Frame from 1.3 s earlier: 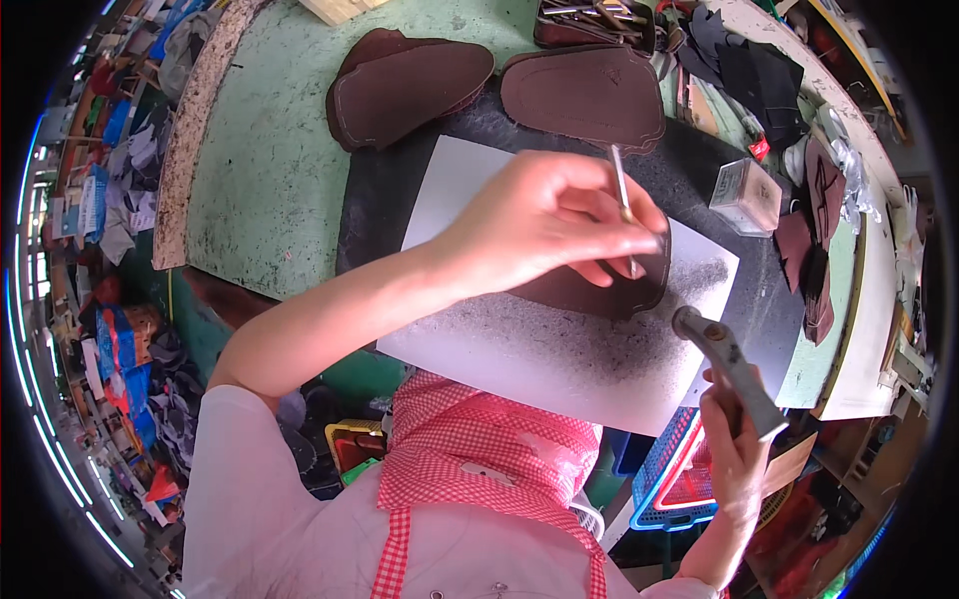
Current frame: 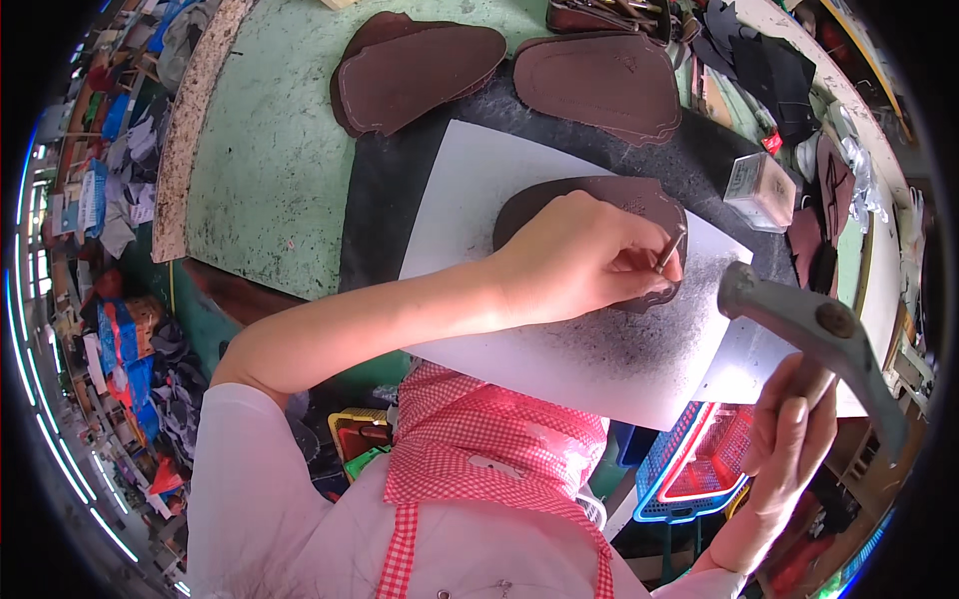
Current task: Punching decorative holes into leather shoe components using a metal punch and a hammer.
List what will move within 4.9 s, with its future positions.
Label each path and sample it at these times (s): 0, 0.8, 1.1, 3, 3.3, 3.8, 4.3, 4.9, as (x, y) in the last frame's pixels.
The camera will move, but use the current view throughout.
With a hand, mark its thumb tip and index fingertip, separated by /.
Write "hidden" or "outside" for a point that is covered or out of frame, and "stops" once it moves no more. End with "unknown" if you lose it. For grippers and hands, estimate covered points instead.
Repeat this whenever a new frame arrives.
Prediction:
metal hammer with wooden handle: (817, 344) (776, 344) (819, 375) (863, 385) (857, 348) (840, 379) (734, 304) (763, 306)
thin metal punch: (670, 250) (662, 298) (676, 302) (626, 279) (618, 246) (611, 284) (592, 277) (590, 231)
left hand: (650, 287)/(660, 274) (638, 292)/(645, 280) (643, 300)/(643, 286) (603, 292)/(609, 274) (595, 281)/(599, 266) (591, 289)/(605, 273) (568, 293)/(584, 267) (562, 268)/(568, 254)
right hand: (796, 391)/(782, 355) (772, 411)/(762, 391) (732, 415)/(730, 414) (735, 518)/(715, 476) (811, 419)/(764, 428) (771, 411)/(763, 394) (712, 378)/(700, 332) (731, 383)/(729, 336)

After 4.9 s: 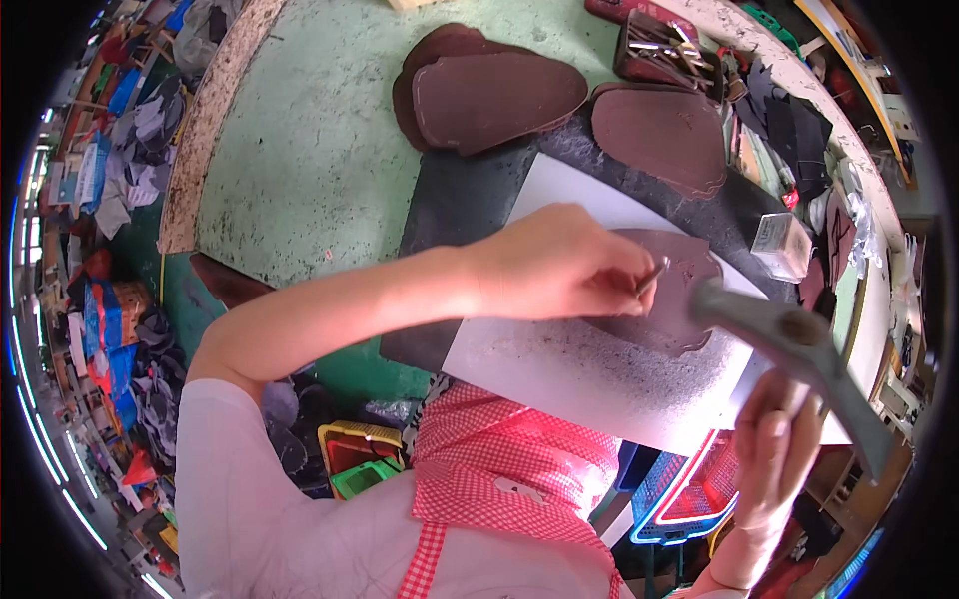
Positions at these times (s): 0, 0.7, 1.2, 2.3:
metal hammer with wooden handle: (794, 352) (835, 380) (756, 337) (724, 375)
thin metal punch: (652, 279) (651, 310) (623, 298) (804, 212)
left hand: (624, 310)/(629, 297) (619, 326)/(628, 305) (596, 309)/(600, 292) (803, 229)/(805, 220)
right hand: (773, 411)/(762, 375) (770, 458)/(762, 412) (741, 403)/(718, 385) (711, 405)/(709, 395)

